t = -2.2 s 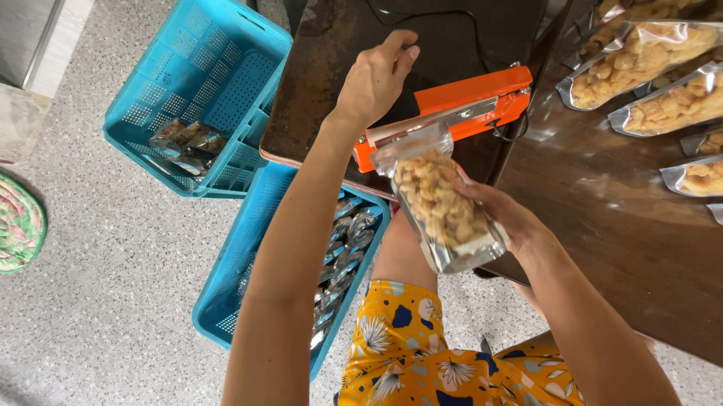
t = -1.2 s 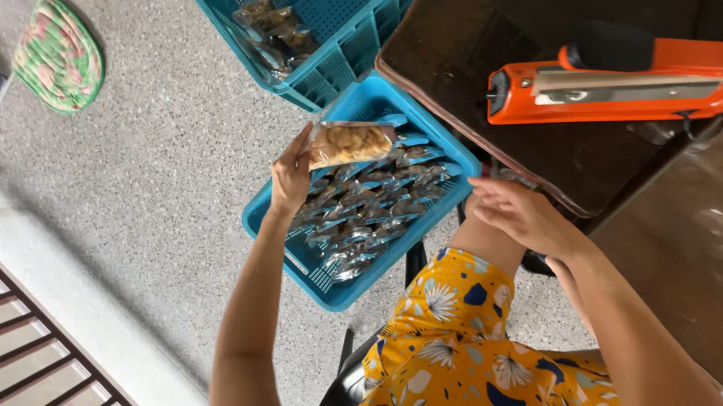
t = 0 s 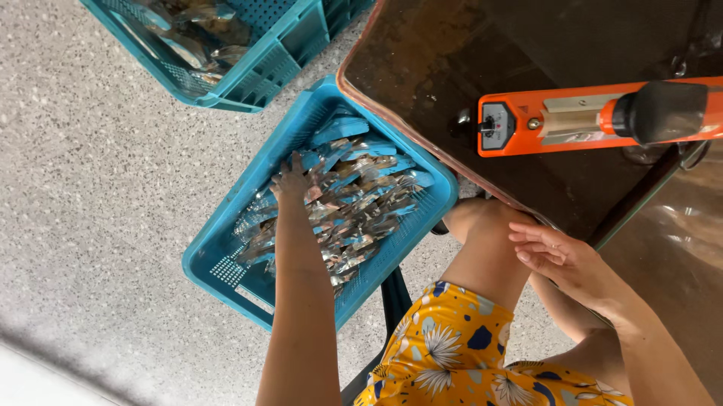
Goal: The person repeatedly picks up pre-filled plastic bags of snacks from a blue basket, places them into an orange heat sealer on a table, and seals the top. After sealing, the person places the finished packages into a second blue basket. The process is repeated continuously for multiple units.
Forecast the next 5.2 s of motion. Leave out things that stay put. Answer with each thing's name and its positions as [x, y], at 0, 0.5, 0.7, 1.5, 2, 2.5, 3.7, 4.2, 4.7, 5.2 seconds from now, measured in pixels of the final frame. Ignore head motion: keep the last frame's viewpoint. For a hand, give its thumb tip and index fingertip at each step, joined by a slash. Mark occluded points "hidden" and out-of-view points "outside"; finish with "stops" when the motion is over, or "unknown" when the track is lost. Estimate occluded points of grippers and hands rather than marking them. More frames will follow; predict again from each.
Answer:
orange heat sealer with black-handled lever: [610, 116] [610, 116] [610, 116] [610, 116] [610, 116] [610, 116] [647, 115] [641, 114] [619, 111] [615, 109]
clear snack pouch: hidden hidden hidden outside outside [622, 251] [625, 209] [631, 210] [625, 210] [620, 208]
left hand: [312, 175]/[293, 152] [338, 185]/[330, 174] [382, 181]/[382, 193] outside outside [582, 175]/[580, 147] [635, 29]/[599, 37] [625, 33]/[589, 39] [606, 35]/[574, 38] [605, 33]/[572, 39]
right hand: [527, 259]/[515, 228] [708, 262]/[704, 238] outside outside outside [701, 278]/[640, 233] [682, 197]/[614, 185] [683, 198]/[613, 192] [681, 202]/[611, 193] [673, 199]/[606, 194]

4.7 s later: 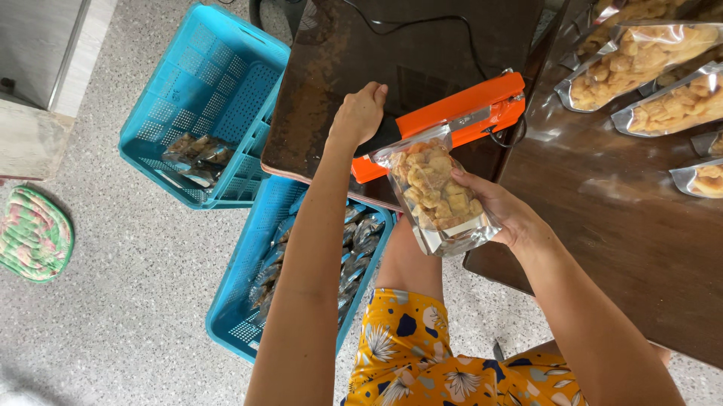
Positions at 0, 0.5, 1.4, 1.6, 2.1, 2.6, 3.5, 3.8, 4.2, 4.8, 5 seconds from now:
clear snack pouch: [436, 189] [438, 189] [438, 190] [436, 189] [430, 242] [405, 270] [258, 211] [278, 215] [303, 195] [307, 194] [319, 185]
left hand: [383, 85]/[380, 90] [383, 84]/[381, 90] [382, 88]/[380, 94] [383, 77]/[381, 77] [386, 159]/[386, 127] [354, 231]/[357, 222] [246, 239]/[234, 225] [270, 230]/[265, 214] [289, 205]/[284, 186] [303, 201]/[279, 186] [321, 190]/[311, 174]
right hand: [457, 174]/[432, 180] [458, 173]/[434, 182] [459, 174]/[435, 182] [458, 172]/[433, 180] [455, 262]/[433, 220] [410, 292]/[403, 246] [363, 262]/[357, 237] [371, 259]/[365, 237] [364, 252]/[363, 234] [411, 236]/[408, 218] [421, 241]/[418, 223]

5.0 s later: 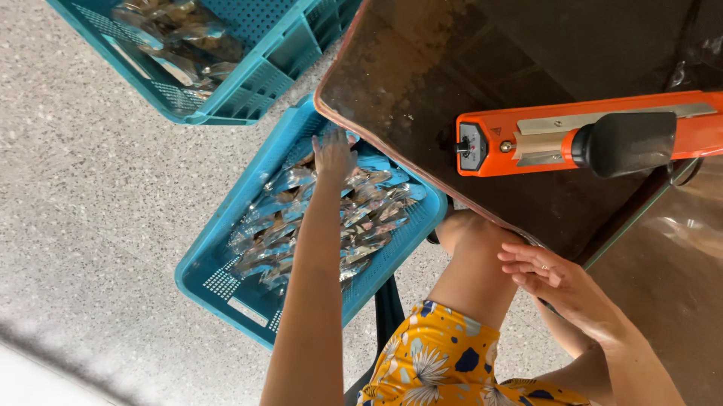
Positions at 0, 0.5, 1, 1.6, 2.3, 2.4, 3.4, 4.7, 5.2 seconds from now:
orange heat sealer with black-handled lever: [599, 138] [599, 138] [599, 138] [599, 138] [599, 138] [599, 138] [570, 118] [566, 115] [565, 116]
clear snack pouch: outside outside outside outside outside outside [610, 262] [606, 230] [600, 226]
left hand: [347, 151]/[337, 128] [347, 153]/[344, 147] [346, 168]/[340, 140] [332, 193]/[318, 165] outside outside [637, 42]/[604, 40] [557, 61]/[529, 61] [545, 65]/[528, 62]
right hand: [516, 277]/[505, 249] [511, 273]/[499, 244] [523, 274]/[510, 243] outside outside outside [661, 275]/[597, 235] [655, 229]/[600, 201] [651, 227]/[598, 200]

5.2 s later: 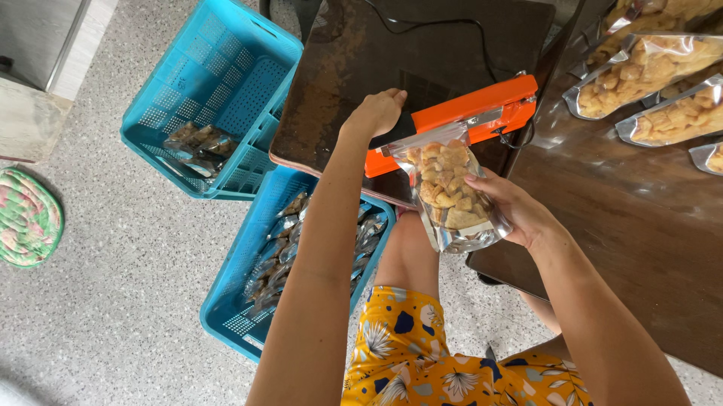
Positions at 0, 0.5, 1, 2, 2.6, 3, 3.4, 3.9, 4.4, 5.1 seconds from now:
orange heat sealer with black-handled lever: [450, 121] [450, 120] [450, 120] [431, 107] stops
clear snack pouch: [450, 187] [449, 187] [449, 187] [415, 256] [273, 194] [306, 187] [315, 185] hidden hidden hidden
clear snack pouch: [676, 116] [676, 116] [676, 116] [676, 116] [676, 116] [676, 116] [676, 116] [676, 116] [676, 116] [595, 195]
left hand: [400, 92]/[400, 93] [399, 91]/[400, 94] [398, 92]/[399, 93] [381, 232]/[381, 204] [245, 198]/[245, 183] [288, 191]/[295, 174] [307, 182]/[300, 172] [305, 184]/[295, 170] [460, 181]/[468, 152] [669, 149]/[677, 135]
right hand: [470, 177]/[453, 171] [471, 176]/[453, 169] [469, 177]/[452, 169] [428, 291]/[419, 234] [394, 265]/[384, 233] [397, 251]/[396, 228] [393, 243]/[392, 222] [482, 211]/[481, 190] outside [707, 179]/outside

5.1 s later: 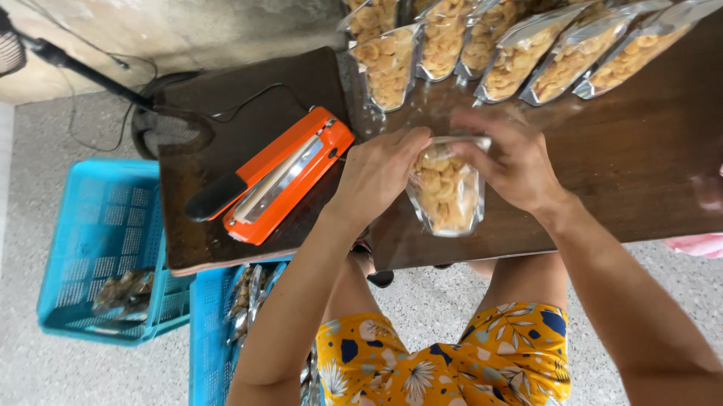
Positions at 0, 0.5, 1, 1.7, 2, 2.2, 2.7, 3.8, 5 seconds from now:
orange heat sealer with black-handled lever: [280, 175] [280, 175] [308, 176] [312, 169] [314, 168] [316, 166] [318, 169] [316, 170] [297, 171]
clear snack pouch: [446, 186] [394, 230] [348, 238] [329, 224] [330, 223] [332, 223] [336, 224] [328, 227] [284, 305]
left hand: [421, 150]/[423, 138] [319, 159]/[319, 151] [249, 158]/[237, 160] [255, 160]/[251, 160] [256, 161]/[253, 161] [257, 159]/[258, 159] [265, 162]/[271, 161] [265, 163]/[271, 162] [298, 297]/[280, 288]
right hand: [456, 159]/[466, 111] [413, 249]/[403, 218] [347, 224]/[336, 238] [326, 204]/[317, 219] [327, 203]/[319, 217] [332, 205]/[323, 217] [339, 208]/[332, 218] [338, 208]/[332, 219] [301, 309]/[295, 280]

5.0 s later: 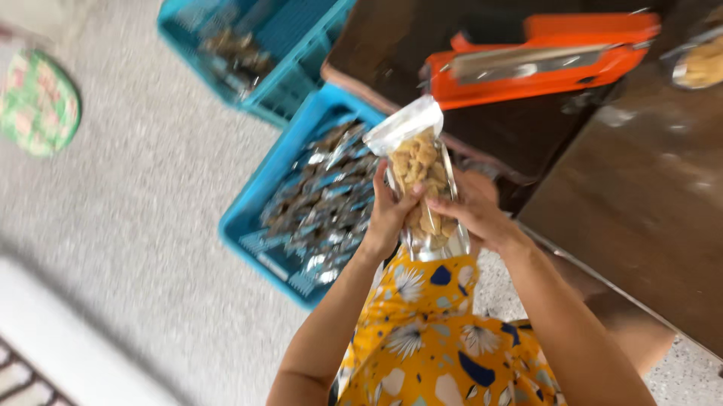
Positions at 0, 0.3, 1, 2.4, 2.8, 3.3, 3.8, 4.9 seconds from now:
orange heat sealer with black-handled lever: [540, 59] [540, 59] [540, 59] [540, 59] [540, 59] [542, 75] [538, 78] [529, 83]
clear snack pouch: [418, 183] [307, 221] [301, 253] hidden [394, 292] [394, 292] hidden hidden
clear snack pouch: [700, 62] hidden hidden [679, 117] [566, 182] [486, 166] stops
left hand: [419, 185]/[387, 163] [322, 223]/[285, 220] [317, 247]/[283, 255] outside [715, 76]/[696, 72] outside [512, 11]/[484, 29] [509, 21]/[494, 26]
right hand: [433, 198]/[425, 166] [387, 214]/[389, 181] [447, 193]/[444, 177] outside [673, 225]/[647, 157] [563, 152]/[537, 142] [556, 139]/[528, 131] [554, 143]/[529, 136]

